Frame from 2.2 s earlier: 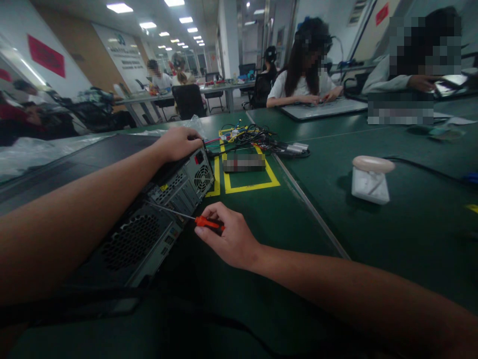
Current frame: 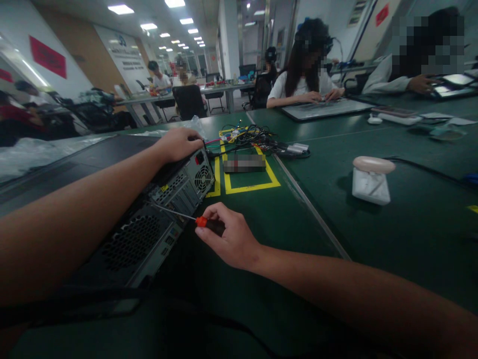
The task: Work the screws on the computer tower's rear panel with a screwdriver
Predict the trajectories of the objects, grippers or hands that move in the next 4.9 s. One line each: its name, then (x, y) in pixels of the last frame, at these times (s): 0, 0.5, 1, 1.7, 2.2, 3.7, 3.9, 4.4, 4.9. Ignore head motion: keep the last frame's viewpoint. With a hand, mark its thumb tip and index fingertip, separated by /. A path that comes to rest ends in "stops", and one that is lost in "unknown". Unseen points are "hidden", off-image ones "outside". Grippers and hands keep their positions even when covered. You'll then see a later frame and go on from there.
right hand: (194, 230)/(202, 223) (195, 230)/(202, 223) (194, 229)/(202, 223) (196, 231)/(202, 220) (195, 228)/(202, 222) (199, 231)/(200, 225) (199, 224)/(198, 220) (204, 227)/(209, 222) (203, 226)/(208, 223)

